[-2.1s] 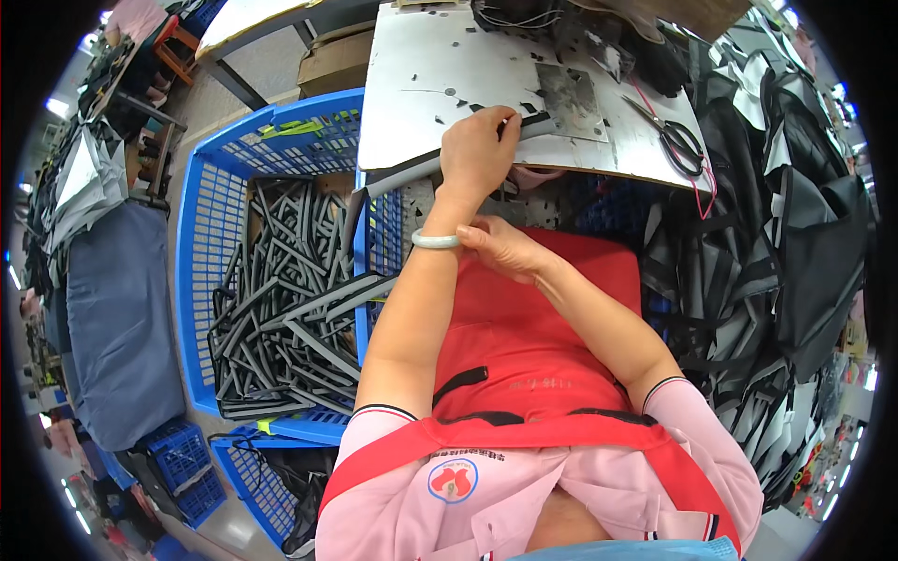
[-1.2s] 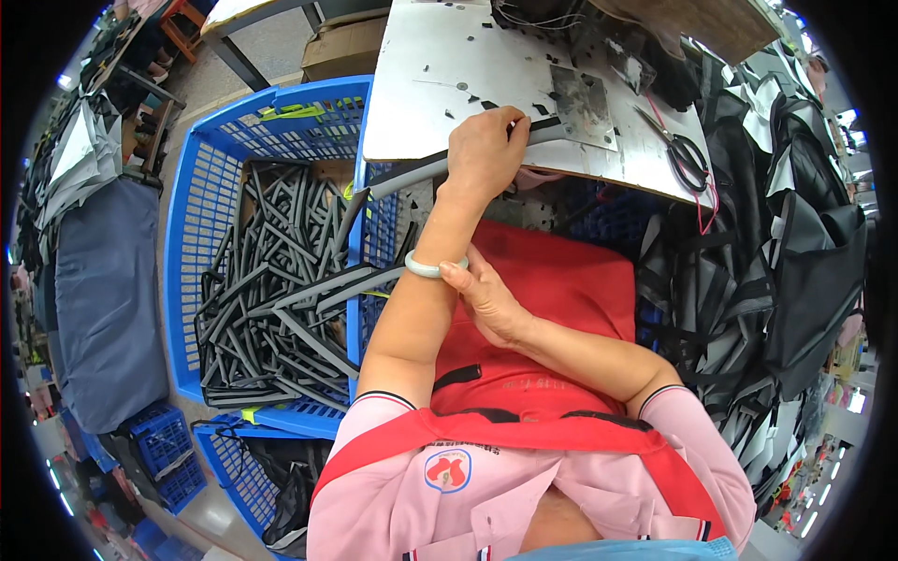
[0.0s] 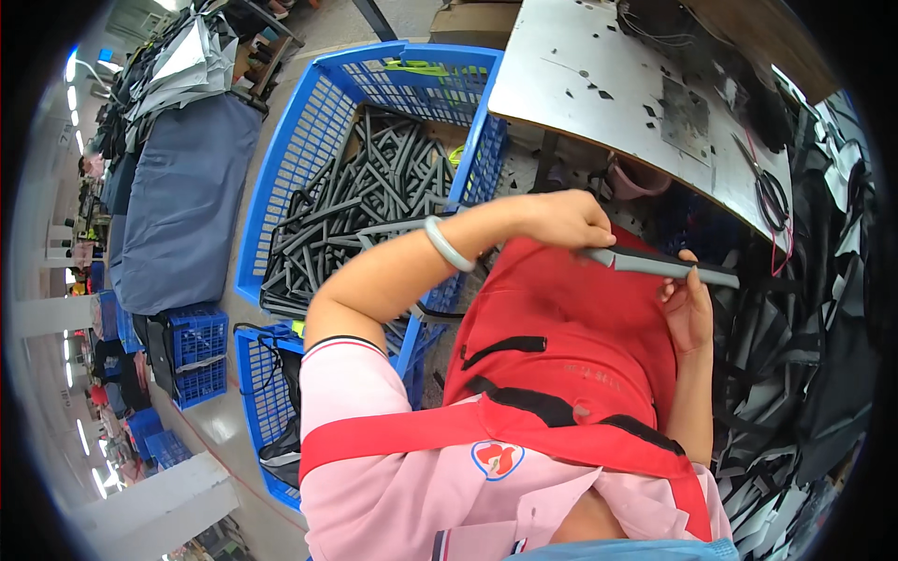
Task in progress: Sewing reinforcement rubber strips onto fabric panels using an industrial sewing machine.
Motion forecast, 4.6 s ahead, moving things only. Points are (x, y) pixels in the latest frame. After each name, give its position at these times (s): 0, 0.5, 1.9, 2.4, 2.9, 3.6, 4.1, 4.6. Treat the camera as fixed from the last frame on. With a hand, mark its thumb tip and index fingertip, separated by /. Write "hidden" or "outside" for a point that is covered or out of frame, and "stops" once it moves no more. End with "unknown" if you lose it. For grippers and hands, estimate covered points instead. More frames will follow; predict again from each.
long chain of gray and black strips: (624, 259) (662, 267) (717, 110) (686, 179) (698, 165) (713, 114) (651, 107) (710, 188)
bundle of short gray strips: hidden hidden hidden (696, 209) (761, 201) (774, 155) (769, 150) (688, 215)
left hand: (612, 243)/(593, 252) (675, 261)/(664, 270) (703, 100)/(695, 98) (719, 167)/(706, 158) (694, 153)/(683, 156) (707, 108)/(698, 110) (700, 93)/(696, 96) (740, 178)/(730, 171)
right hand: (698, 269)/(679, 254) (680, 295)/(697, 218) (729, 132)/(733, 110) (622, 215)/(625, 210) (725, 199)/(740, 167) (744, 154)/(759, 123) (742, 145)/(757, 114) (628, 187)/(627, 175)

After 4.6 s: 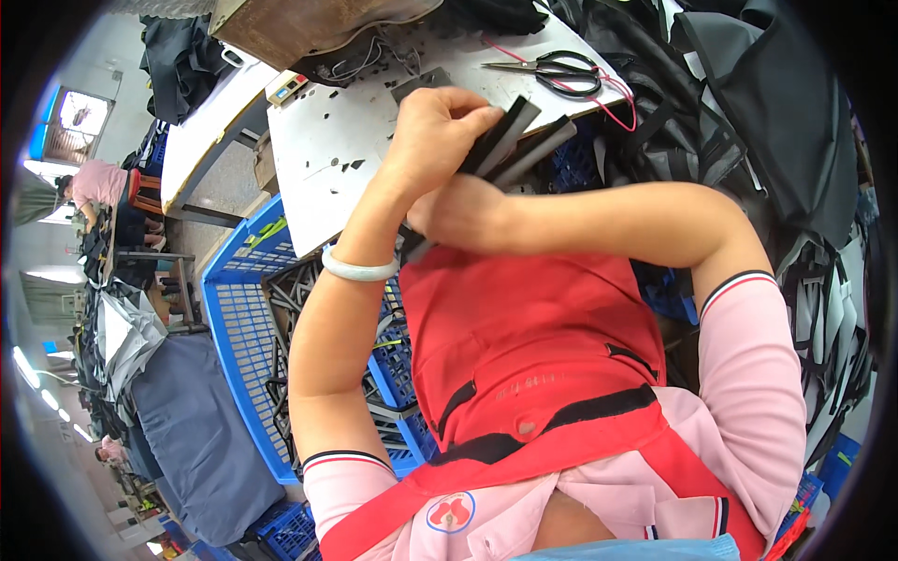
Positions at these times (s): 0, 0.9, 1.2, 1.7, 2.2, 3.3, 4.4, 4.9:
long chain of gray and black strips: (484, 144) (428, 104) (426, 87) (385, 108) (415, 248) (426, 87) (420, 184) (418, 103)
bundle of short gray strips: (498, 180) (526, 62) (524, 49) (512, 45) (525, 144) (537, 41) (535, 105) (539, 52)
left hand: (489, 111)/(483, 112) (418, 108)/(416, 113) (412, 94)/(412, 98) (392, 83)/(398, 85) (453, 121)/(457, 126) (414, 91)/(413, 94) (414, 183)/(422, 193) (406, 104)/(402, 109)
right hand: (428, 216)/(421, 208) (500, 97)/(486, 52) (494, 82)/(484, 37) (499, 66)/(493, 30) (476, 191)/(467, 174) (519, 71)/(510, 26) (526, 135)/(503, 91) (522, 80)/(512, 45)

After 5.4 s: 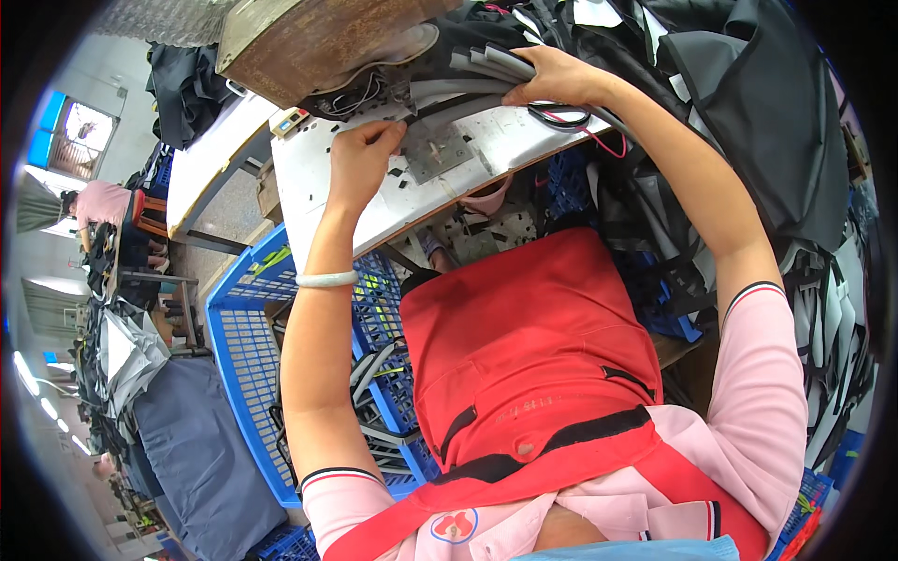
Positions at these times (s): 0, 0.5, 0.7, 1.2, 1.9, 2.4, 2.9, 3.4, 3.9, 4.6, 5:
long chain of gray and black strips: (413, 126) (408, 128) (401, 134) (348, 194) (359, 197) stops
bundle of short gray strips: (526, 76) (527, 75) (528, 84) (622, 263) hidden hidden hidden hidden hidden hidden hidden
left hand: (401, 127)/(400, 130) (398, 124)/(400, 127) (387, 126)/(391, 130) (350, 181)/(343, 179) (355, 187)/(350, 183) (354, 184)/(349, 180) (364, 184)/(360, 179) (358, 183)/(357, 181) (354, 182)/(350, 179) stops
right hand: (508, 102)/(503, 68) (506, 105)/(505, 77) (510, 107)/(512, 80) (618, 284)/(604, 258) (626, 328)/(622, 322) (509, 309)/(506, 306) unknown

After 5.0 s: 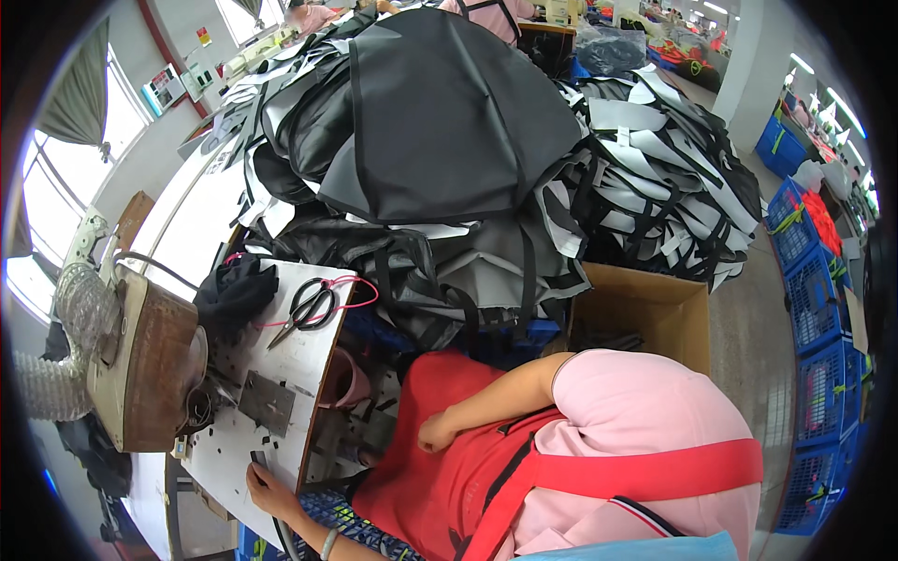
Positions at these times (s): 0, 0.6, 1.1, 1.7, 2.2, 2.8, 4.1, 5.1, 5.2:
long chain of gray and black strips: (262, 466) (263, 466) (267, 470) (273, 463) (365, 431) (374, 466) (260, 403) (306, 485) (295, 420)
left hand: (255, 466)/(252, 466) (255, 466)/(252, 464) (257, 464)/(256, 462) (264, 462)/(270, 462) (347, 451)/(343, 443) (366, 472)/(374, 475) (255, 418)/(255, 416) (268, 416)/(265, 416) (280, 390)/(281, 393)
right hand: (437, 451)/(433, 451) (436, 449)/(434, 450) (438, 448)/(437, 447) (417, 461)/(402, 456) (368, 463)/(370, 468) (393, 459)/(382, 453) (284, 374)/(263, 366) (325, 455)/(312, 462) (328, 485)/(320, 483)

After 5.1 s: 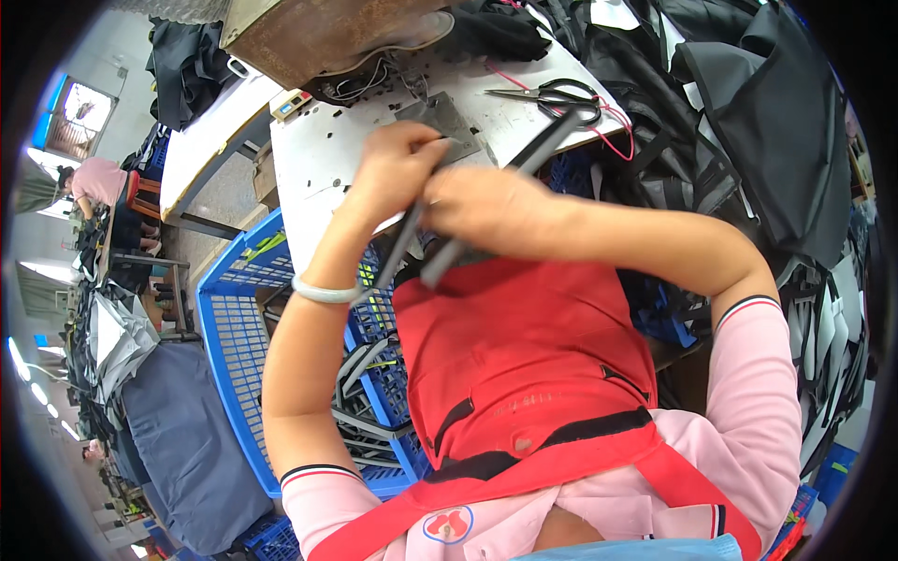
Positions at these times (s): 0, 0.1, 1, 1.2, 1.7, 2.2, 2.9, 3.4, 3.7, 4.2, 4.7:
long chain of gray and black strips: (404, 236) (472, 171) (432, 124) (435, 124) (421, 108) (475, 164) (445, 131) (438, 112) (412, 122) (419, 265) (450, 153)
bundle of short gray strips: (505, 189) (490, 194) hidden hidden (495, 72) (496, 202) (548, 90) (534, 75) (530, 72) (524, 190) (558, 108)
left hand: (445, 143)/(436, 140) (492, 133)/(483, 136) (429, 134)/(422, 133) (426, 124)/(420, 125) (417, 108)/(414, 111) (482, 130)/(481, 133) (429, 132)/(431, 136) (422, 114)/(422, 119) (417, 103)/(420, 106) (493, 140)/(489, 148) (437, 158)/(435, 158)
right hand: (459, 229)/(437, 221) (429, 257)/(423, 247) (499, 135)/(497, 98) (492, 127)/(491, 89) (483, 104)/(485, 65) (458, 239)/(457, 236) (516, 123)/(514, 69) (505, 107)/(504, 53) (506, 93)/(504, 48) (463, 230)/(454, 219) (540, 139)/(527, 80)

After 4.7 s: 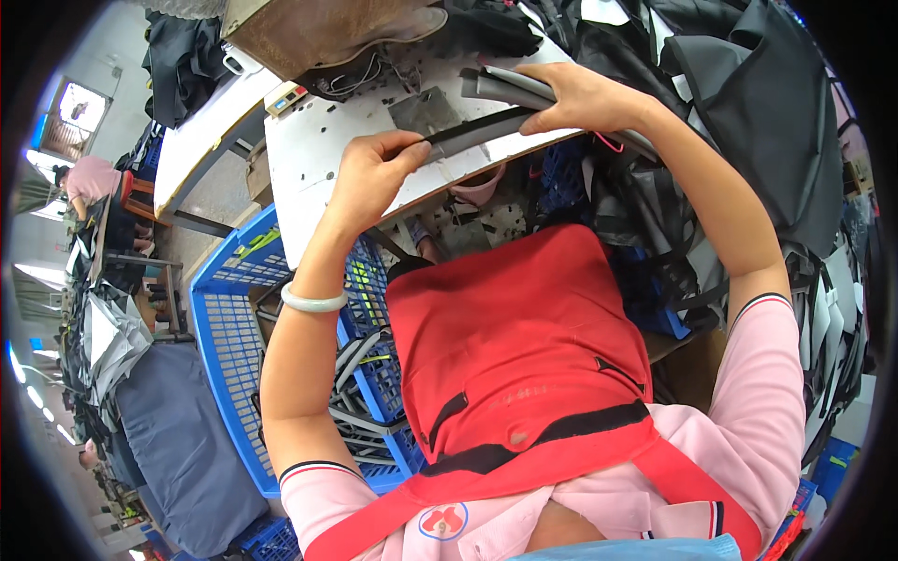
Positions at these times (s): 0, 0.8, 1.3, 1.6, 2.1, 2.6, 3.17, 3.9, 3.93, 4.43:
long chain of gray and black strips: (441, 143) (428, 106) (422, 103) (382, 153) (489, 157) (445, 165) (431, 110) (378, 183) (391, 189) (404, 231)
bundle of short gray strips: (547, 98) (527, 61) (527, 57) (524, 59) (504, 193) (541, 116) (531, 71) (533, 98) (505, 125) (508, 157)
left hand: (427, 148)/(426, 149) (415, 107)/(414, 110) (413, 104)/(416, 108) (399, 99)/(408, 101) (497, 133)/(494, 137) (434, 175)/(435, 178) (417, 113)/(416, 115) (397, 113)/(399, 114) (411, 123)/(410, 122) (425, 182)/(425, 193)
right hand: (530, 128)/(516, 72) (510, 96)/(502, 49) (507, 88)/(496, 47) (506, 85)/(495, 44) (453, 234)/(452, 225) (526, 143)/(509, 102) (506, 97)/(499, 57) (516, 123)/(496, 82) (506, 151)/(488, 120) (504, 187)/(484, 160)

